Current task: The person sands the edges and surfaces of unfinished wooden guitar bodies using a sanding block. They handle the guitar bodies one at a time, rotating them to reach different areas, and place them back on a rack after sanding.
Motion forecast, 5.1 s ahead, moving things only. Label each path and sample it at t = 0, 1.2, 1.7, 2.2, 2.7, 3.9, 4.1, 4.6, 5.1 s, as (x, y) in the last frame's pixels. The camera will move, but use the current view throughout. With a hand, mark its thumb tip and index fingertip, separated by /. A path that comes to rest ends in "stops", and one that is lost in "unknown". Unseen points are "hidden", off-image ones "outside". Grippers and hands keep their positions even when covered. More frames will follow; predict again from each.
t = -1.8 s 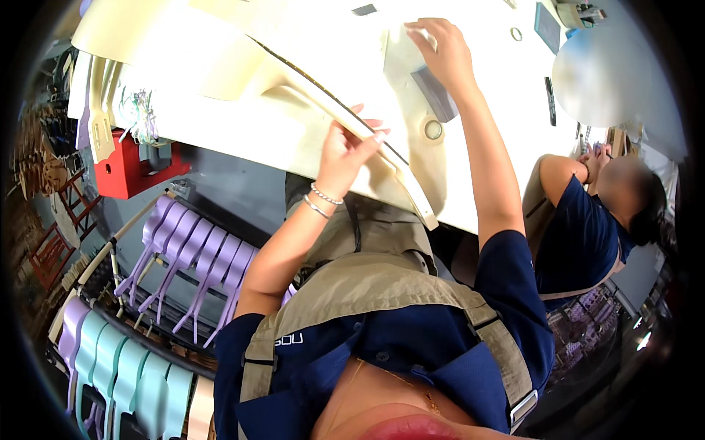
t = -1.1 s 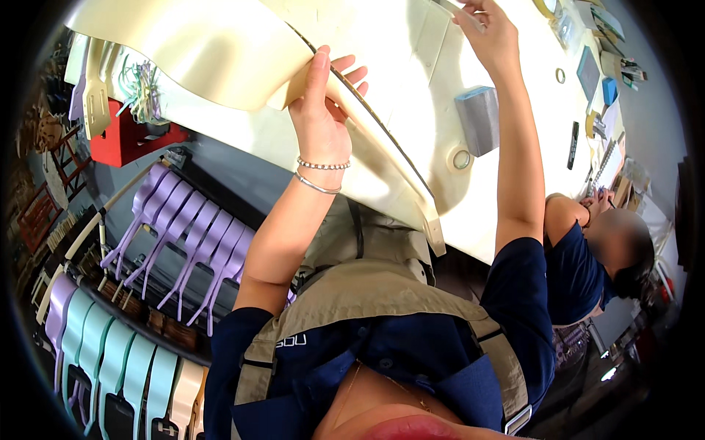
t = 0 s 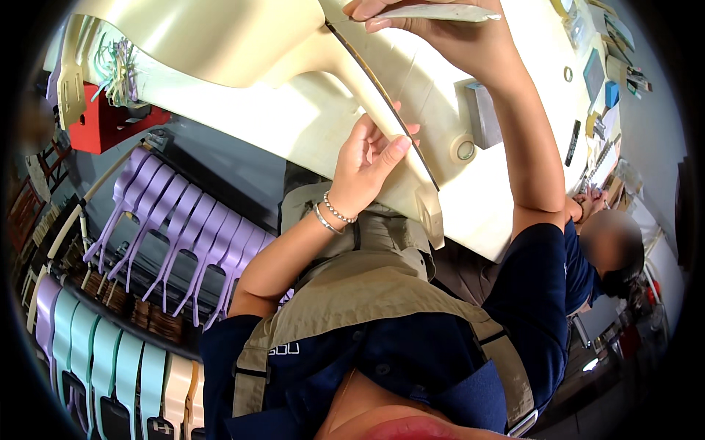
cream guitar with dark fretboard edge: (231, 42) (236, 45) (225, 44) (210, 40) (213, 37) (222, 31) (227, 26) (207, 35) outside
scraper knife with white handle: (432, 12) (437, 24) (436, 36) (445, 84) (456, 131) (477, 201) (475, 200) (483, 184) (512, 30)
left hand: (403, 139)/(397, 107) (403, 138)/(401, 108) (424, 175)/(403, 123) (431, 194)/(411, 140) (431, 195)/(411, 141) (426, 189)/(401, 130) (428, 191)/(400, 129) (414, 190)/(390, 131) (398, 160)/(379, 117)
right hand: (383, 32)/(370, 16) (388, 44)/(372, 30) (392, 56)/(377, 42) (414, 100)/(396, 83) (433, 140)/(424, 127) (456, 201)/(449, 190) (455, 201)/(448, 190) (460, 179)/(452, 170) (457, 92)/(503, 69)

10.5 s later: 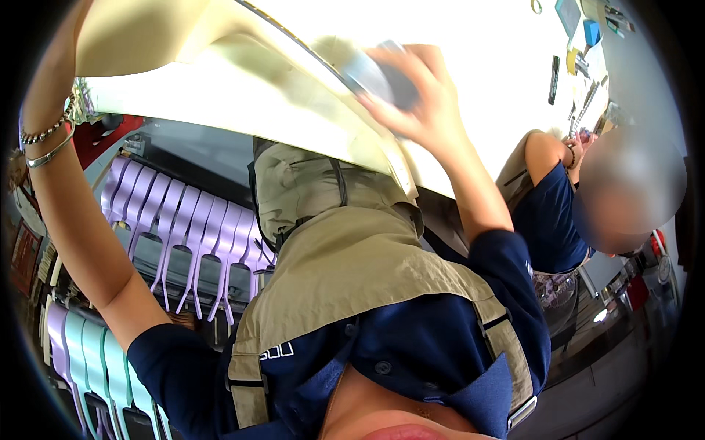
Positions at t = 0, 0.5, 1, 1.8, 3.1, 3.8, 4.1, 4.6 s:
cream guitar with dark fretboard edge: hidden hidden (134, 13) (114, 18) (108, 212) (158, 179) (208, 268) (275, 399)
gray and blue sanding block: (382, 79) (402, 105) (479, 73) (468, 35) stops
right hand: (363, 102)/(371, 51) (381, 129)/(385, 84) (464, 75)/(479, 41) (364, 149)/(355, 107) (272, 194)/(237, 187) (68, 227)/(122, 225) (137, 188)/(154, 203) (151, 162)/(157, 181)

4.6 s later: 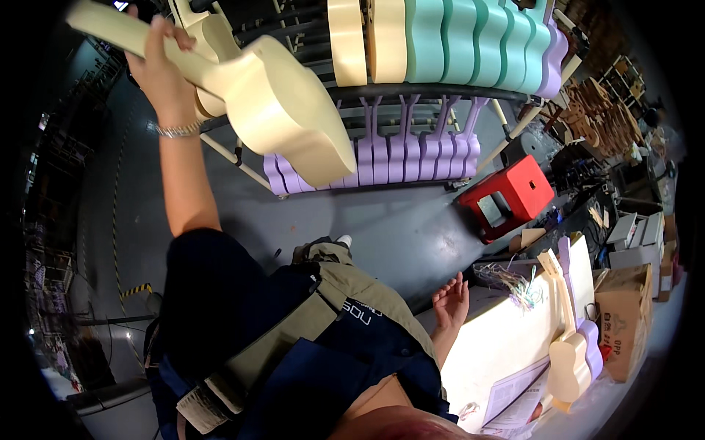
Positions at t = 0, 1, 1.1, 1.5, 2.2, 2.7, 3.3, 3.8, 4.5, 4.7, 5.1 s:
cream guitar with dark fretboard edge: (281, 108) (303, 29) (303, 30) (314, 31) (314, 31) (314, 31) (314, 31) hidden hidden hidden hidden
cream guitar with masked fretboard: (215, 42) (215, 42) (215, 42) (215, 42) (181, 44) (302, 131) (444, 317) (444, 333) (459, 330) (443, 335) (437, 348)
left hand: (165, 22)/(144, 10) outside outside outside outside (180, 1)/outside (544, 224)/(549, 226) (554, 297)/(553, 295) (570, 294)/(563, 311) (567, 312)/(562, 327) (548, 336)/(565, 343)
right hand: (467, 283)/(460, 274) (447, 268)/(442, 259) (445, 262)/(439, 253) (443, 254)/(437, 247) (440, 245)/(434, 238) (430, 270)/(425, 263) (427, 399)/(438, 376) (398, 411)/(418, 392) (397, 421)/(414, 398) (384, 414)/(401, 395) (395, 391)/(404, 387)

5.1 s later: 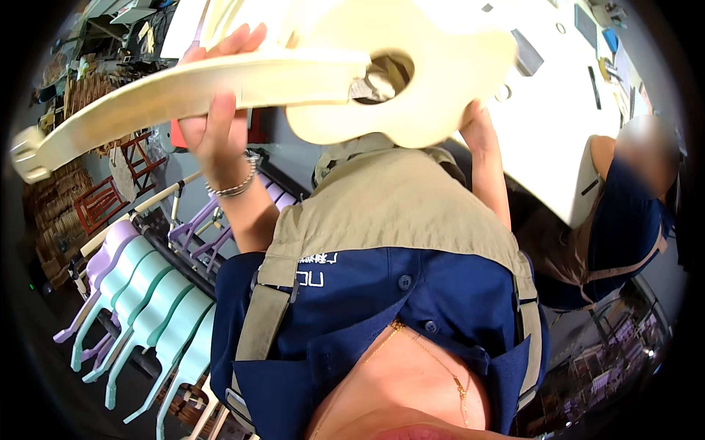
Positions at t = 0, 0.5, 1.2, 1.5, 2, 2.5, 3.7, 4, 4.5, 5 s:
cream guitar with masked fretboard: (391, 71) (390, 44) (331, 67) (306, 108) (328, 93) (313, 98) (311, 43) (314, 57) (345, 57) (390, 66)
left hand: (219, 89)/(198, 40) (263, 83)/(256, 11) (181, 112)/(200, 86) (223, 115)/(240, 103) (237, 115)/(248, 110) (174, 116)/(176, 104) (171, 64)/(182, 49) (185, 84)/(200, 72) (194, 71)/(211, 50) (216, 77)/(233, 44)
right hand: (474, 97)/(461, 78) (443, 102)/(449, 85) (418, 98)/(439, 50) (386, 159)/(405, 30) (434, 75)/(406, 24) (385, 105)/(413, 30) (458, 64)/(439, 51) (466, 63)/(432, 51) (480, 76)/(446, 63) (461, 106)/(459, 79)

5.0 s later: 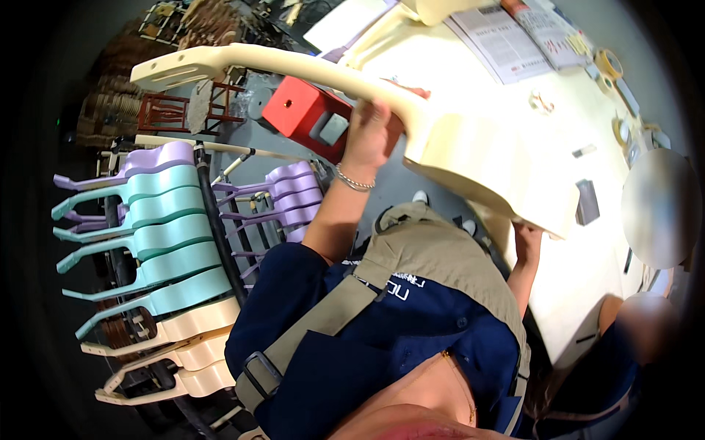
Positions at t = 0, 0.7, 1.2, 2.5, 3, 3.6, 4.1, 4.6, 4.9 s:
cream guitar with masked fretboard: (479, 165) (506, 164) (468, 150) (507, 169) (499, 173) (493, 174) stops
left hand: (378, 103)/(400, 85) (392, 93)/(421, 73) (385, 69)/(391, 46) (522, 10)/outside unknown
right hand: (518, 225)/(526, 202) (551, 210)/(536, 190) (536, 193)/(501, 189) (465, 84)/(490, 21) (474, 75)/(490, 29) (464, 73)/(488, 15) (467, 72)/(490, 19) (465, 73)/(489, 14) (464, 73)/(487, 14)

